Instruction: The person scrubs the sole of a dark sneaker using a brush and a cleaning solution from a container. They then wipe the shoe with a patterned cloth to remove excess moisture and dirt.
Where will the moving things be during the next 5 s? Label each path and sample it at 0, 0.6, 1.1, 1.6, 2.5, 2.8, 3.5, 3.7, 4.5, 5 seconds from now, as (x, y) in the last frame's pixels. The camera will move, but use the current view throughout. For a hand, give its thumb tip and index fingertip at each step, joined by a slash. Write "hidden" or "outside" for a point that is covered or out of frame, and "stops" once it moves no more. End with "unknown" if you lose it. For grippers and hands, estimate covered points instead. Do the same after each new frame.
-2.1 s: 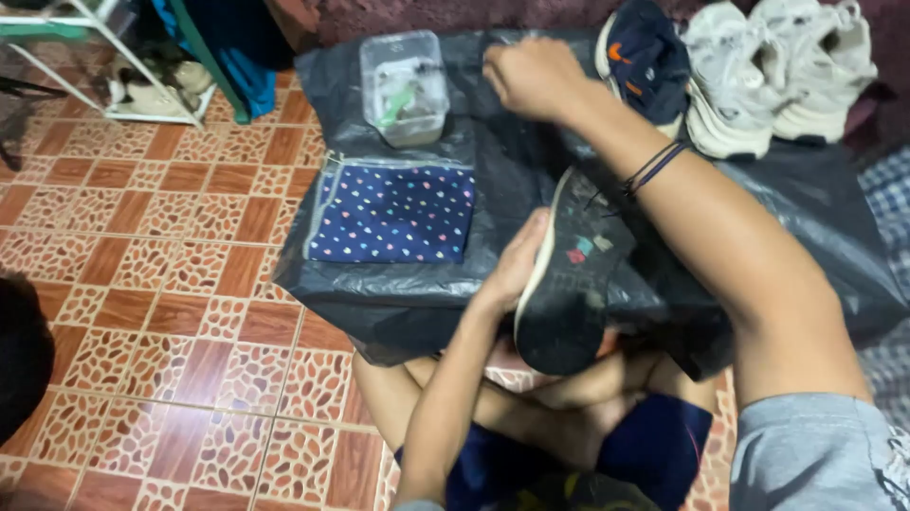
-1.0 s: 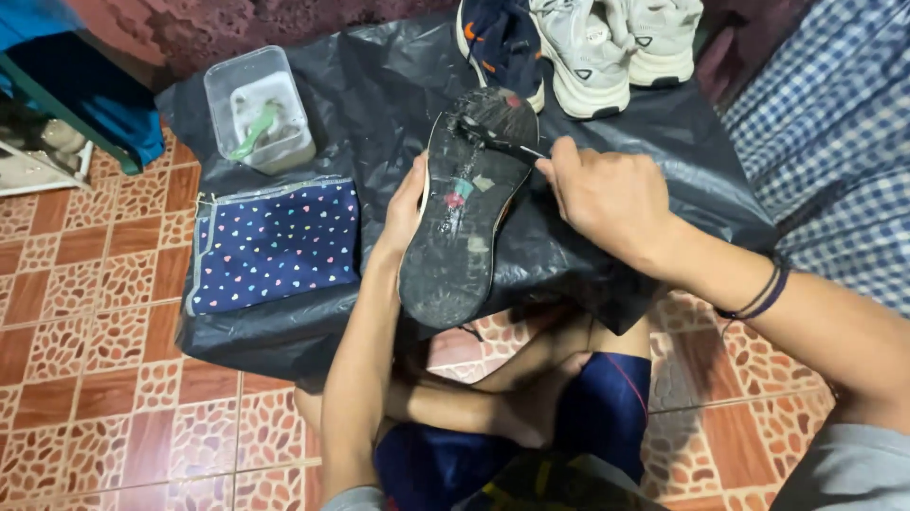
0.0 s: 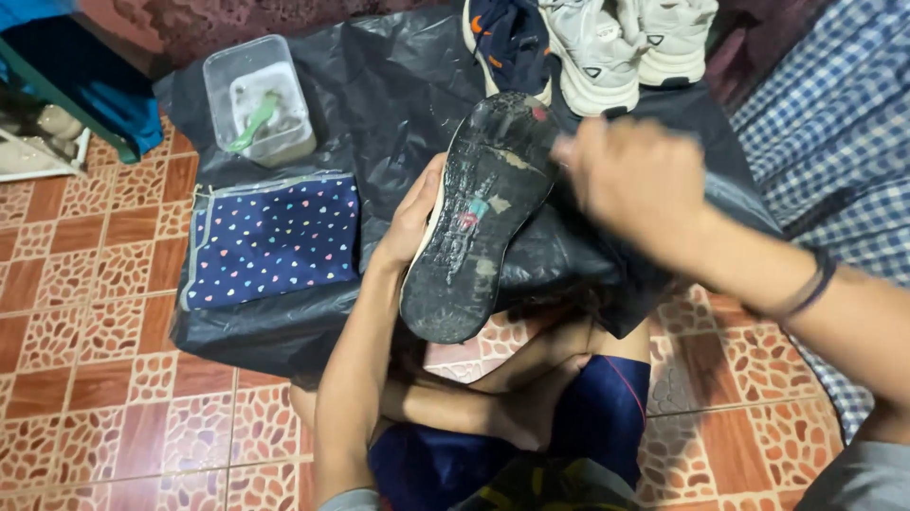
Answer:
dark sneaker with black sole: (475, 217) (472, 214) (477, 214) (487, 216) (486, 220) (492, 223) (496, 228) (497, 230) (494, 233) (494, 225)
small black brush: (529, 145) (504, 274) (514, 276) (536, 230) (543, 246) (555, 227) (562, 225) (556, 235) (521, 268) (578, 209)
left hand: (433, 174)/(476, 161) (430, 169)/(470, 162) (433, 172)/(471, 161) (448, 171)/(482, 163) (450, 174)/(486, 167) (458, 173)/(493, 170) (461, 178)/(491, 171) (471, 177)/(502, 174) (463, 180)/(492, 179) (455, 176)/(489, 168)
right hand: (568, 141)/(605, 146) (538, 278)/(570, 262) (555, 262)/(586, 253) (566, 234)/(610, 250) (572, 240)/(605, 246) (609, 174)/(624, 203) (607, 171)/(620, 192) (596, 187)/(604, 207) (559, 269)/(576, 305) (604, 236)/(627, 257)

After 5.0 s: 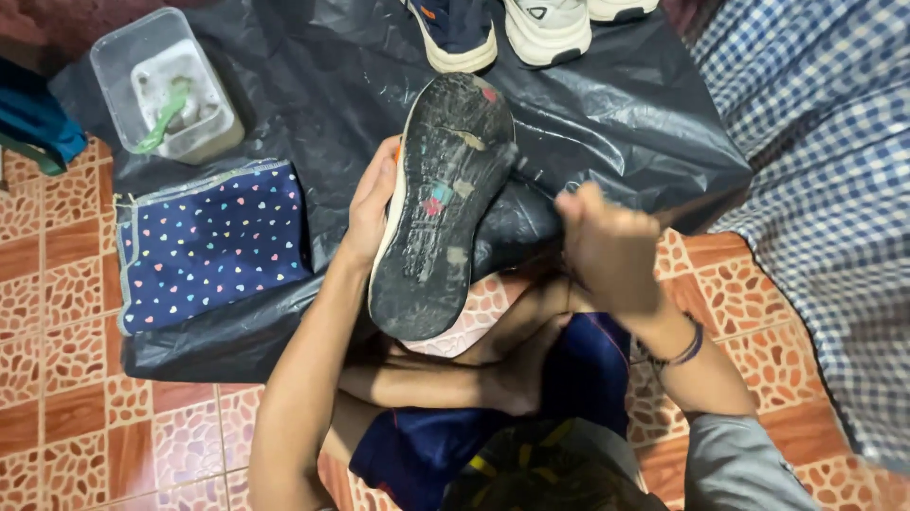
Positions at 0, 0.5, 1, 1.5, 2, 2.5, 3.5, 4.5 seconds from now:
dark sneaker with black sole: (439, 206) (434, 209) (441, 211) (446, 220) stops
small black brush: (529, 176) (497, 282) (500, 257) (473, 208) (472, 216) (509, 179) (494, 210) (496, 182)
left hand: (387, 158)/(425, 144) (387, 156)/(423, 145) (396, 161)/(428, 150) (408, 164)/(430, 149) (416, 171)/(445, 159) stops
right hand: (558, 201)/(584, 220) (510, 310)/(528, 312) (541, 258)/(561, 269) (520, 243)/(489, 227) (524, 228)/(526, 249) (527, 195)/(561, 209) (519, 233)/(556, 246) (522, 192)/(562, 201)

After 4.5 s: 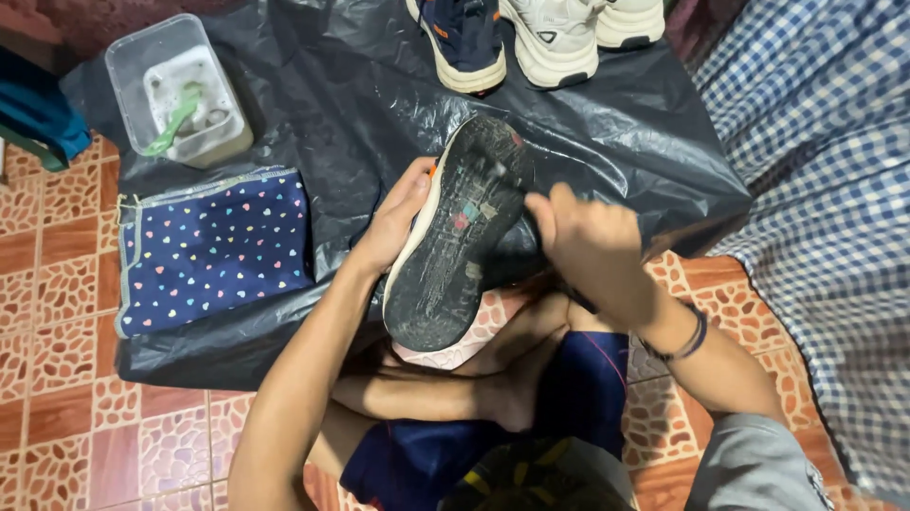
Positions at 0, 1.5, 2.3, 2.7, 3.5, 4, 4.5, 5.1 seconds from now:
small black brush: (503, 193) (481, 266) (504, 226) (503, 281) (510, 262) (529, 233) (521, 259) (522, 254)
left hand: (426, 178)/(455, 172) (426, 178)/(452, 168) (428, 182)/(452, 171) (433, 178)/(457, 169) (431, 178)/(459, 167) (432, 178)/(457, 165) (430, 176)/(456, 160) (433, 175)/(459, 154)
right hand: (529, 203)/(568, 213) (486, 294)/(529, 283) (528, 246)/(569, 254) (533, 282)/(570, 283) (530, 278)/(557, 287) (548, 260)/(573, 283) (540, 282)/(566, 302) (558, 264)/(546, 294)

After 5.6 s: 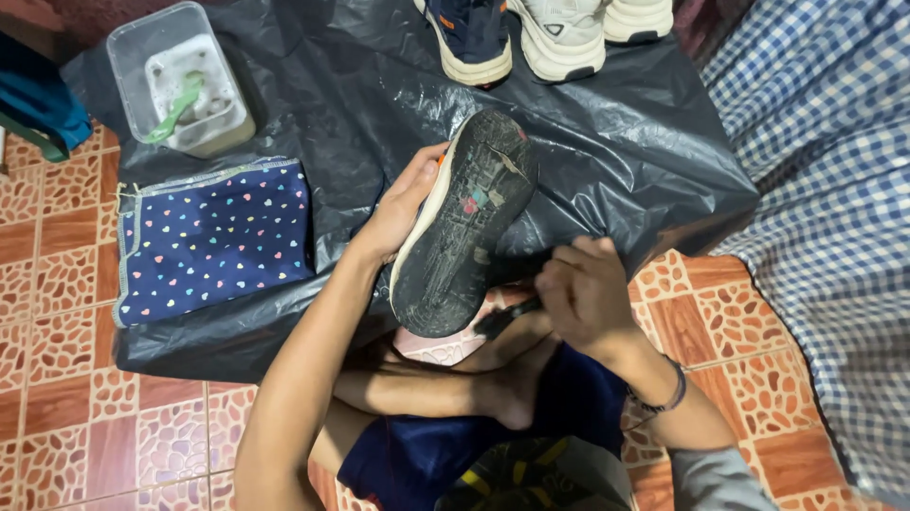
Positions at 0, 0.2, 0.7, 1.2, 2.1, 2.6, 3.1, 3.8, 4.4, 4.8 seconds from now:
dark sneaker with black sole: (461, 221) (463, 219) (460, 225) (457, 225) (440, 170) (415, 134) (427, 139) (418, 140) (418, 145) (417, 154)
small black brush: (512, 314) (503, 277) (497, 278) (490, 273) (479, 214) (458, 171) (464, 141) (421, 185) (478, 143) (479, 160)
left hand: (438, 161)/(465, 139) (439, 161)/(466, 141) (435, 171)/(460, 152) (436, 169)/(462, 148) (387, 129)/(422, 98) (392, 77)/(415, 61) (411, 80)/(419, 78) (383, 227)/(325, 142) (396, 228)/(330, 152) (394, 234)/(337, 151)
right hand: (539, 272)/(552, 297) (516, 243)/(539, 267) (507, 243)/(527, 252) (499, 233)/(515, 246) (499, 194)/(539, 220) (478, 182)/(503, 184) (480, 163)/(502, 171) (432, 208)/(460, 216) (490, 162)/(512, 194) (488, 183)/(515, 209)

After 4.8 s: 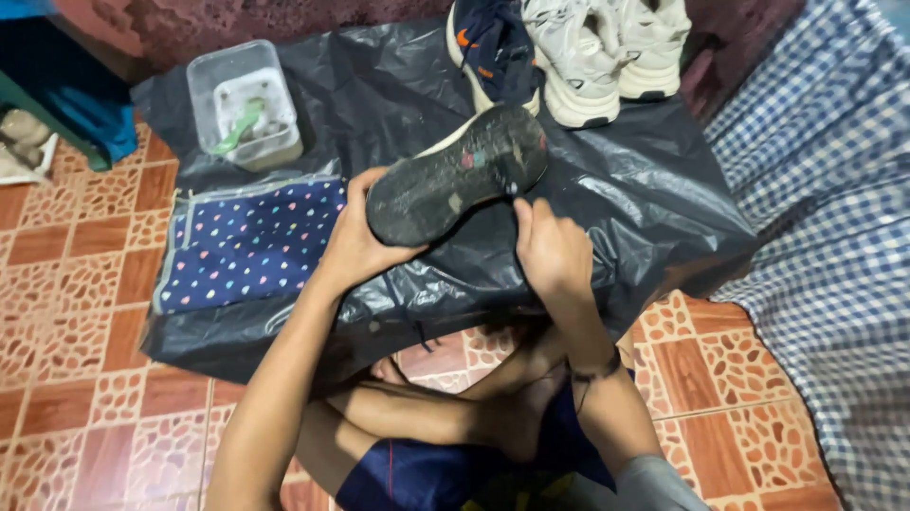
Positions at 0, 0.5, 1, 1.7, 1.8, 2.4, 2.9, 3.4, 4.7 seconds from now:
dark sneaker with black sole: (458, 175) (480, 195) (474, 194) (476, 196) (479, 195) (474, 198) stops
small black brush: (509, 185) (438, 258) (479, 243) (479, 239) (418, 258) (529, 207) (540, 205) (481, 236) (522, 189)
left hand: (431, 245)/(387, 168) (430, 260)/(405, 187) (430, 265)/(400, 186) (434, 266)/(404, 188) (430, 265)/(404, 189) (434, 267)/(403, 189) (440, 266)/(403, 187) (438, 266)/(401, 191) (436, 269)/(398, 194)
right hand: (517, 205)/(539, 231) (440, 278)/(468, 290) (478, 258)/(496, 273) (475, 259)/(492, 275) (420, 279)/(446, 291) (531, 220)/(553, 235) (539, 214)/(562, 245) (479, 255)/(498, 275) (528, 202)/(551, 233)

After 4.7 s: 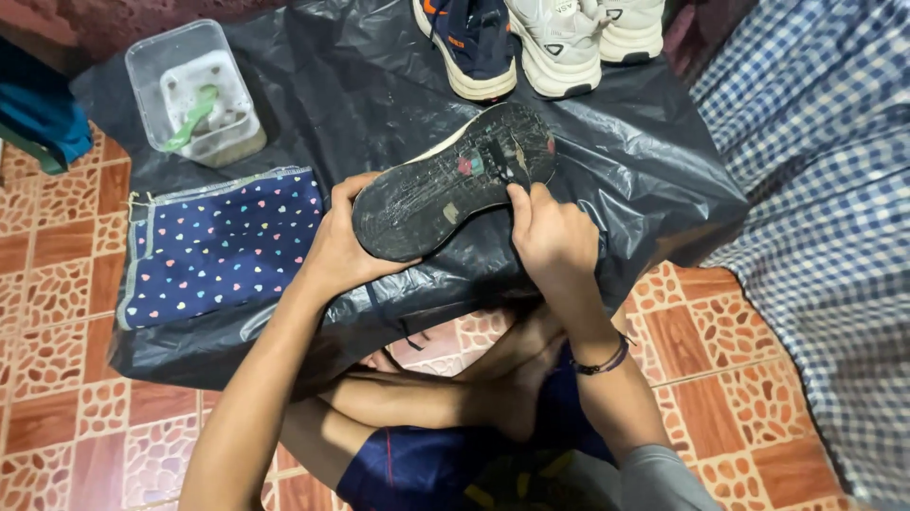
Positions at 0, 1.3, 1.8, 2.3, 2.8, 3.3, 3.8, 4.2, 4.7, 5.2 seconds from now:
small black brush: (506, 172) (499, 211) (530, 196) (532, 201) (546, 163) (489, 175) (516, 152) (503, 166) (519, 154) (450, 176)
right hand: (513, 186)/(539, 217) (502, 227)/(524, 248) (534, 213)/(551, 235) (534, 220)/(556, 243) (565, 187)/(573, 191) (504, 208)/(502, 182) (531, 181)/(531, 159) (515, 190)/(518, 167) (531, 183)/(531, 165) (470, 201)/(469, 170)

